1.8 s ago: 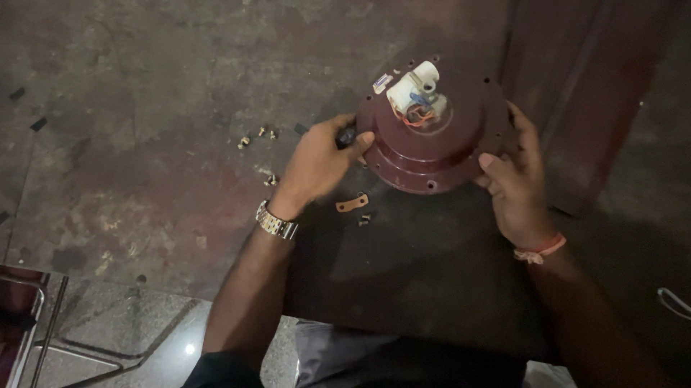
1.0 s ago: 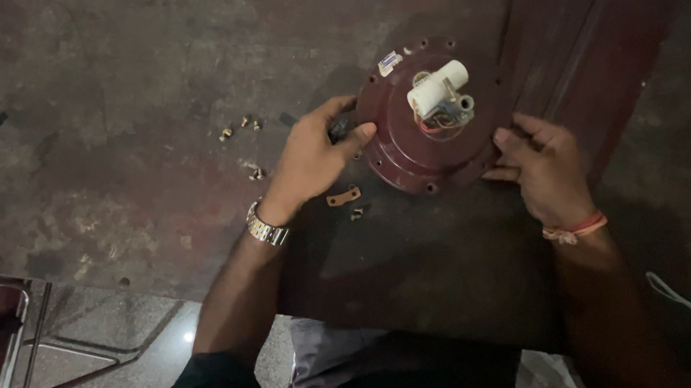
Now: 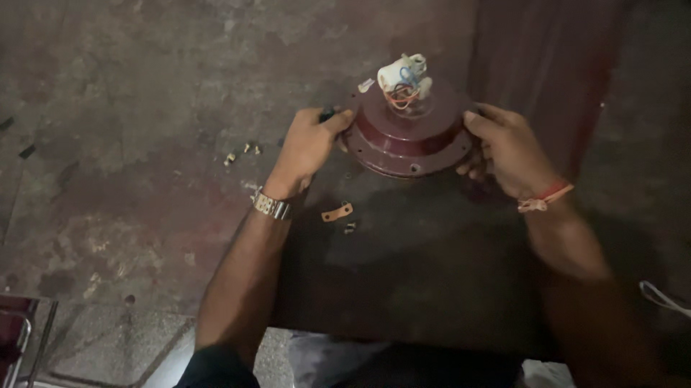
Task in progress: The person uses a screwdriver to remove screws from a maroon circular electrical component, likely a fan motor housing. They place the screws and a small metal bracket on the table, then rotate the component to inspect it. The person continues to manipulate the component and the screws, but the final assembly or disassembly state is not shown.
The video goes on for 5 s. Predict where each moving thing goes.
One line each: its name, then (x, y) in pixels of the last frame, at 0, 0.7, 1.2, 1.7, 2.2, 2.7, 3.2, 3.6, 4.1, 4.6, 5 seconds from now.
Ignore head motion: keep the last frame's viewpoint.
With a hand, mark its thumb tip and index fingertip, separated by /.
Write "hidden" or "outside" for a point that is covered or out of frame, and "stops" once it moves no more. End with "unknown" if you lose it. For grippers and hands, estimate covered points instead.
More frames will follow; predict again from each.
maroon fan motor housing: (408, 123) (428, 128) (434, 122) (428, 124) (426, 126) (421, 127) stops
black-handled screwdriver: (339, 133) (350, 135) (281, 182) (293, 173) stops
left hand: (349, 112)/(354, 129) (372, 124)/(349, 114) (345, 131)/(319, 115) (244, 103)/(237, 92) (346, 124)/(316, 99) (354, 115)/(346, 101) (355, 165)/(339, 146) (341, 190)/(342, 182) (336, 169)/(320, 146) (352, 105)/(345, 103) (354, 108)/(348, 102)
right hand: (472, 115)/(455, 116) (484, 119)/(468, 121) (493, 119)/(477, 130) (491, 120)/(475, 125) (487, 117)/(472, 128) (479, 118)/(463, 129) (479, 115)/(464, 128) (482, 116)/(466, 134) (479, 113)/(464, 131) (470, 124)/(463, 128) (475, 137)/(461, 118)

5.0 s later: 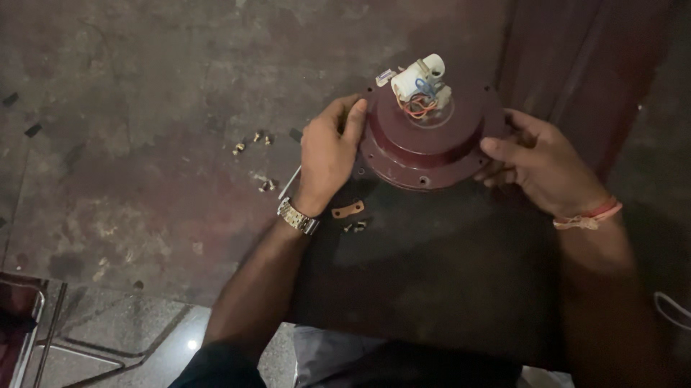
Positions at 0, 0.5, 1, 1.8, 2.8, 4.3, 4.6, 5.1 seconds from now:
maroon fan motor housing: (431, 126) (430, 126) (433, 128) (425, 131) (418, 118) (448, 89) (444, 84) (455, 91)
left hand: (362, 106)/(356, 97) (363, 106)/(360, 92) (366, 107)/(362, 90) (361, 98)/(354, 89) (431, 116)/(420, 25) (392, 77)/(395, 36) (387, 90)/(382, 58) (391, 112)/(379, 81)
right hand: (491, 142)/(478, 118) (482, 152)/(476, 118) (483, 163)/(481, 118) (470, 143)/(488, 89) (475, 130)/(474, 102) (498, 100)/(506, 58) (515, 94)/(515, 54) (513, 120)/(578, 59)

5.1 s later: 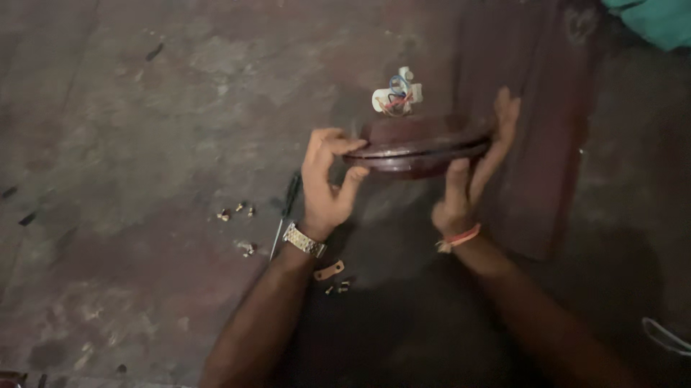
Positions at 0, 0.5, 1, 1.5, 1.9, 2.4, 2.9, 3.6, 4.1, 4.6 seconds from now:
maroon fan motor housing: (419, 145) (433, 156) (419, 157) (428, 133) (431, 146) (434, 152) (440, 155) (394, 141) (398, 166) (396, 166)
left hand: (369, 167)/(357, 144) (394, 174)/(374, 163) (394, 131)/(389, 120) (354, 109)/(373, 99) (376, 125)/(375, 114) (386, 132)/(377, 104) (405, 139)/(375, 99) (368, 128)/(351, 111) (400, 154)/(376, 126) (407, 179)/(371, 98)
right hand: (468, 163)/(506, 114) (480, 173)/(460, 142) (464, 164)/(441, 137) (485, 162)/(483, 75) (494, 165)/(446, 160) (476, 194)/(464, 166) (469, 186)/(452, 168) (449, 140)/(423, 120) (444, 127)/(424, 141) (452, 158)/(445, 144)

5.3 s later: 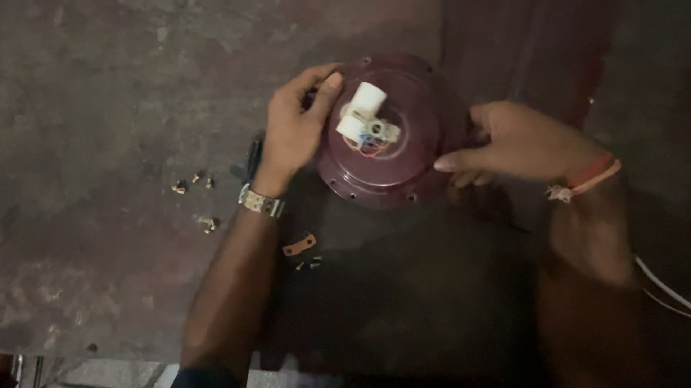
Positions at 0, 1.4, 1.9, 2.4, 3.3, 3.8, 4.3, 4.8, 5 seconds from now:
maroon fan motor housing: (389, 129) (391, 138) (381, 141) stops
left hand: (338, 78)/(340, 65) (321, 113)/(324, 95) (314, 120)/(323, 104) (316, 109)/(319, 90) (315, 105)/(315, 101) (311, 116)/(300, 97) (364, 217)/(371, 194) stops
right hand: (439, 163)/(454, 150) (451, 110)/(450, 87) (445, 120)/(437, 101) (451, 111)/(425, 120) (442, 116)/(433, 106) (447, 114)/(434, 104) (445, 119)/(434, 111) (448, 113)/(437, 118) (445, 157)/(466, 122)

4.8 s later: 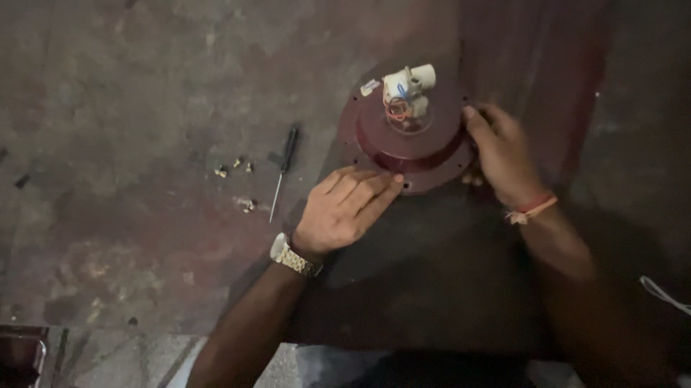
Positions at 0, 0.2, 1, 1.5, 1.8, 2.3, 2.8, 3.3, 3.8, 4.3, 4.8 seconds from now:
maroon fan motor housing: (408, 134) (409, 132) (412, 133) (416, 138) (411, 142) (407, 149) (404, 149) (406, 151) (410, 152) (410, 146) (409, 145)
left hand: (383, 197)/(398, 179) (384, 198)/(399, 179) (358, 154)/(349, 136) (354, 132)/(350, 112) (352, 135)/(349, 113) (346, 126)/(343, 113) (351, 103)/(339, 124) (355, 107)/(347, 126) (359, 108)/(351, 128) (353, 99)/(348, 124) (354, 103)/(348, 124)
right hand: (470, 109)/(458, 114) (466, 148)/(486, 119) (453, 166)/(465, 127) (455, 167)/(463, 129) (459, 180)/(468, 138) (458, 107)/(472, 131) (457, 112)/(466, 133) (451, 100)/(464, 125) (458, 105)/(468, 128) (466, 130)/(460, 147) (465, 131)/(465, 154)

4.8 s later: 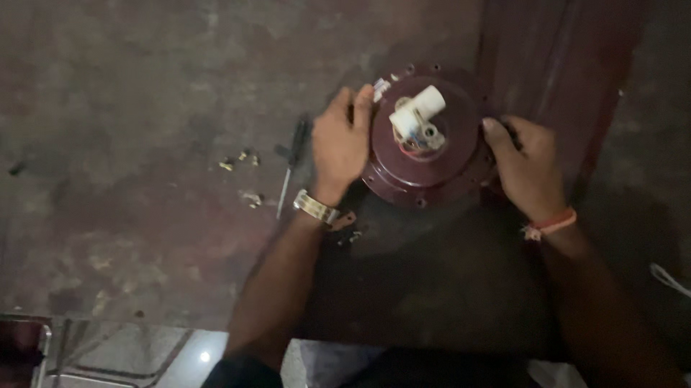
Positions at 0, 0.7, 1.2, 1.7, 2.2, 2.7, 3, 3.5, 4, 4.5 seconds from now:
left hand: (369, 92)/(361, 113) (364, 90)/(362, 106) (359, 98)/(361, 110) (362, 98)/(359, 114) (359, 99)/(356, 115) (361, 98)/(359, 112) (362, 97)/(360, 111) (355, 92)/(351, 111) (360, 98)/(353, 114) (364, 94)/(360, 112)
right hand: (487, 122)/(485, 146) (491, 122)/(481, 143) (492, 127)/(488, 145) (492, 137)/(487, 105) (482, 144)/(482, 102) (480, 139)/(486, 99) (484, 135)/(493, 95) (477, 120)/(478, 84) (480, 141)/(479, 114) (482, 138)/(476, 109)

